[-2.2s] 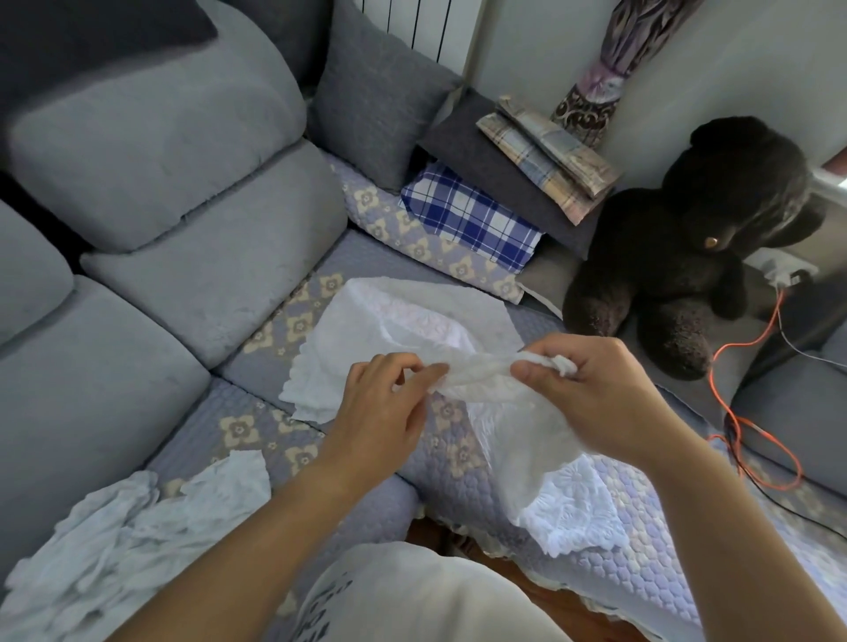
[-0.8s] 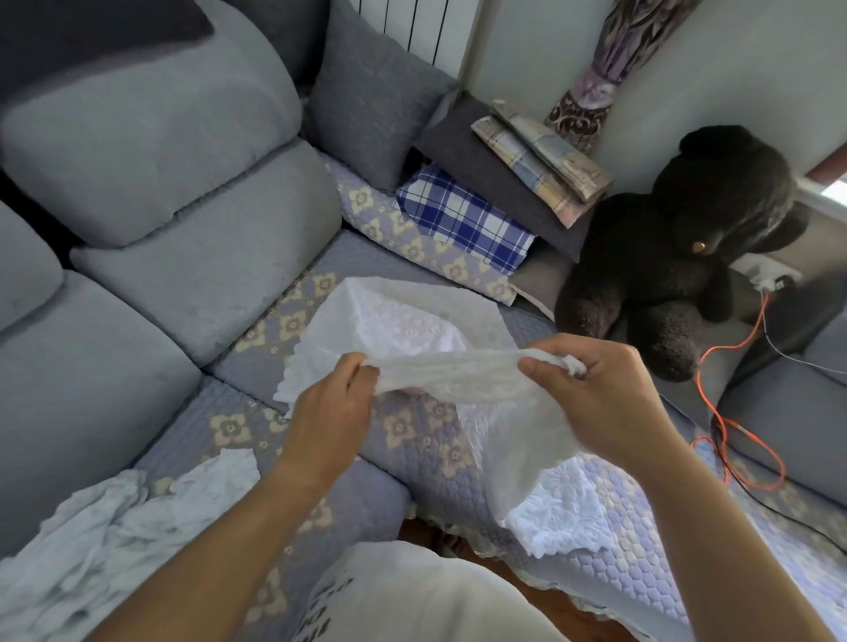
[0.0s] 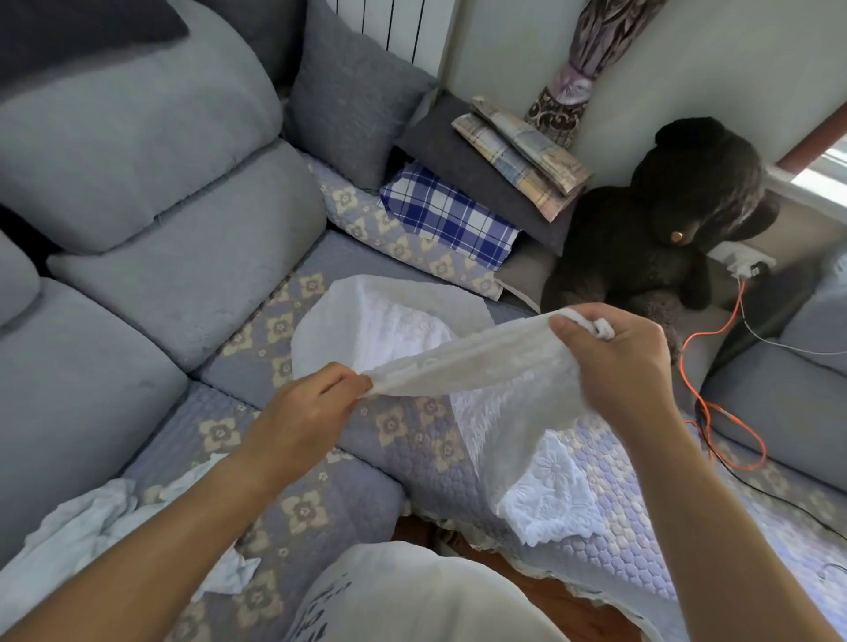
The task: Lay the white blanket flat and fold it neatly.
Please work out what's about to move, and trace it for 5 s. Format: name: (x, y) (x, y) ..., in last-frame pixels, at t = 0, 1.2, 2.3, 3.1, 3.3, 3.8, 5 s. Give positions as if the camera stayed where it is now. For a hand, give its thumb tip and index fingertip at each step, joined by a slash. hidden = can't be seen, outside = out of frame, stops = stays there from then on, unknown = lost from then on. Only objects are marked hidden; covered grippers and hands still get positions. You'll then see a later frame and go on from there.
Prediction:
white lace blanket with scalloped edges: (476, 368) (494, 394) (478, 382) (511, 361) (491, 374) (468, 392) (466, 390)
left hand: (351, 392)/(364, 380) (382, 410)/(375, 400) (478, 401)/(449, 367) (368, 357)/(401, 343) (396, 412)/(406, 411) (443, 445)/(450, 451) (389, 457)/(398, 472)
right hand: (553, 311)/(550, 312) (584, 337)/(577, 342) (482, 308)/(485, 323) (554, 240)/(550, 259) (538, 257)/(533, 273) (504, 273)/(499, 289) (494, 280)/(494, 293)

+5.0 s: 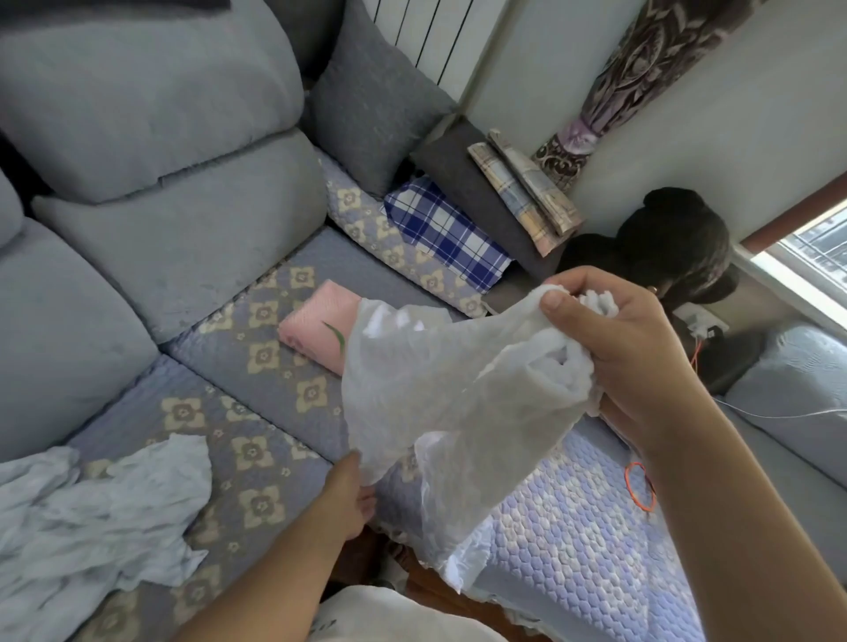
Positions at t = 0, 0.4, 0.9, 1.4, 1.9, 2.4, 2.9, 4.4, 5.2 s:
white lace blanket with scalloped edges: (470, 397) (473, 398) (475, 394) (471, 392) (457, 389) (452, 389) (451, 396) (448, 414) (448, 417)
left hand: (372, 456)/(376, 474) (394, 497)/(392, 472) (364, 438)/(366, 423) (357, 399)/(361, 377) (364, 389)/(363, 380) (360, 394)/(356, 389) (346, 413)/(349, 375) (355, 444)/(385, 416) (376, 451)/(405, 441)
right hand: (540, 294)/(541, 305) (549, 296)/(548, 306) (544, 289)/(543, 302) (528, 286)/(528, 298) (518, 282)/(517, 294) (504, 288)/(501, 300) (513, 297)/(512, 308) (495, 326)/(493, 338) (494, 333)/(494, 344)

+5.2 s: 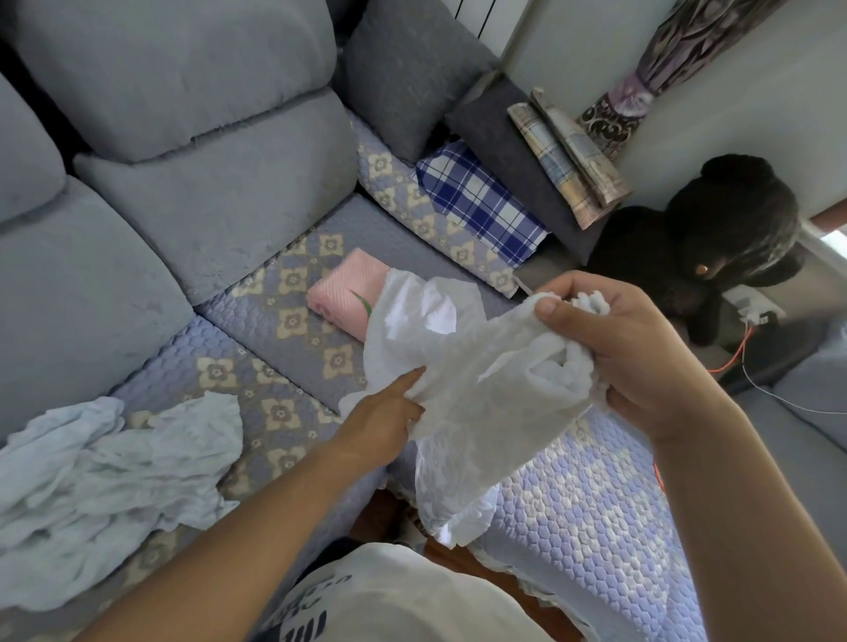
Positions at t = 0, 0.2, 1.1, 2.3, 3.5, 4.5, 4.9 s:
white lace blanket with scalloped edges: (476, 390) (478, 394) (481, 384) (490, 385) (672, 349) (700, 383) (685, 391)
left hand: (400, 420)/(429, 412) (390, 445)/(403, 456) (421, 420)/(442, 415) (447, 388)/(455, 353) (492, 328)/(458, 307) (560, 388)/(579, 368) (536, 397)/(527, 417)
right hand: (533, 302)/(533, 314) (545, 287)/(543, 300) (544, 271)/(540, 285) (569, 258)/(563, 271) (794, 227)/(811, 242) (809, 229)/(821, 236) (784, 249)/(787, 246)

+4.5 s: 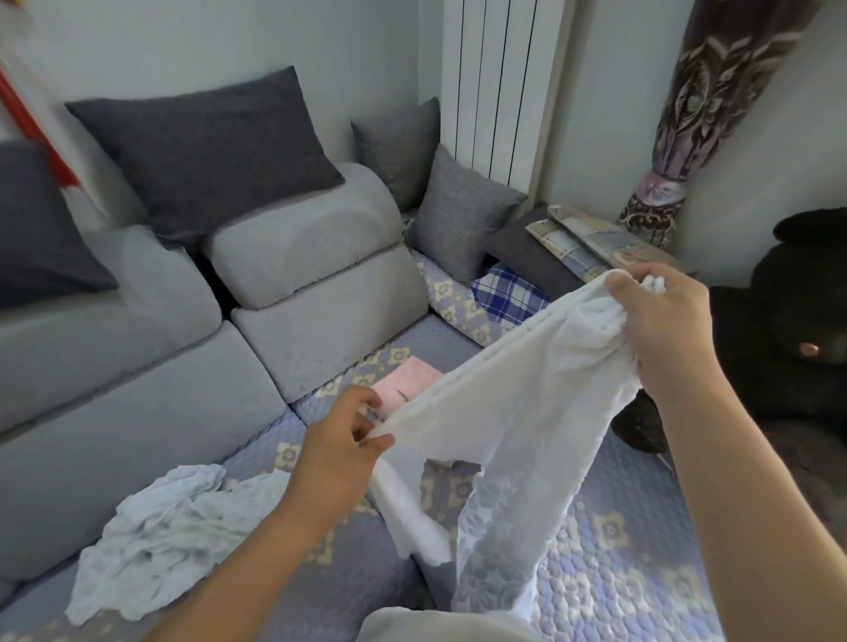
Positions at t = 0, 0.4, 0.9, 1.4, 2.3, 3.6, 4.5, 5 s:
white lace blanket with scalloped edges: (519, 430) (505, 439) (517, 446) (528, 456) (498, 494) (501, 452) (502, 440) (506, 439)
left hand: (390, 431)/(383, 408) (366, 437)/(342, 449) (381, 458)/(358, 477) (393, 456)/(363, 458) (477, 456)/(463, 433) (490, 488)/(492, 471) (372, 478)/(388, 466) (364, 457)/(411, 406)
right hand: (610, 269)/(609, 274) (589, 292)/(586, 288) (592, 301)/(591, 299) (616, 323)/(601, 319) (474, 397)/(497, 423) (505, 325)/(506, 356) (523, 313)/(521, 341) (537, 317)/(533, 342)

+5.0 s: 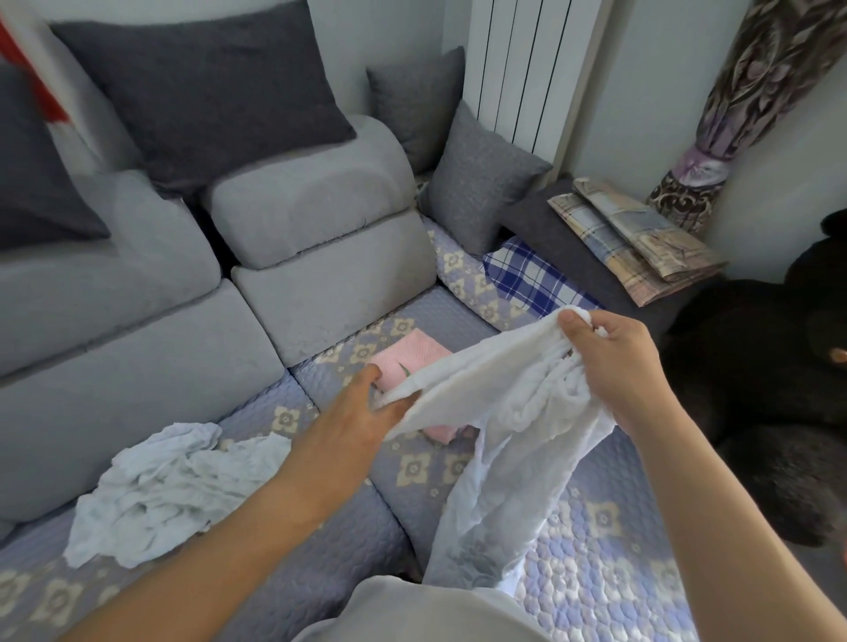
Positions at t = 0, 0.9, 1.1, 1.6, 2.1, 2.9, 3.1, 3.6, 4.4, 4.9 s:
white lace blanket with scalloped edges: (513, 437) (519, 436) (516, 435) (521, 442) (520, 449) (513, 460) (517, 458) (519, 459) (522, 455) (520, 450)
left hand: (359, 441)/(413, 392) (320, 406)/(393, 370) (322, 392)/(360, 381) (318, 411)/(343, 414) (343, 390)/(341, 388) (348, 404)/(352, 409) (352, 410)/(342, 418) (348, 405)/(352, 396) (356, 392)/(357, 371) (343, 372)/(347, 368)
right hand: (560, 307)/(553, 334) (569, 319)/(565, 346) (566, 318)/(560, 342) (569, 328)/(558, 347) (572, 335)/(564, 351) (567, 362)/(562, 364) (565, 360)/(560, 365) (588, 356)/(574, 344) (592, 354)/(585, 362) (590, 350)/(582, 352)

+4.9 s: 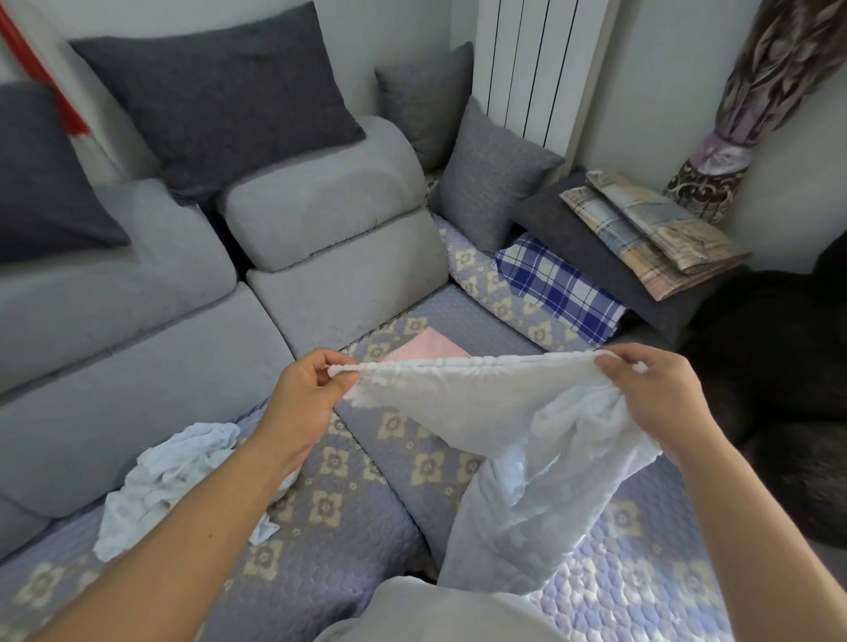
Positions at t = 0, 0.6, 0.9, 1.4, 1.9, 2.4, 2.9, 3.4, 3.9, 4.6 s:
white lace blanket with scalloped edges: (529, 450) (540, 163) (506, 86) outside (375, 113) outside (421, 400) (432, 445) (437, 458) (422, 435)
left hand: (351, 373)/(355, 368) outside outside unknown
right hand: (602, 347)/(593, 349) outside outside outside outside outside (508, 493)/(496, 493) (527, 545)/(507, 526) (570, 582)/(536, 569) (593, 489)/(573, 461)

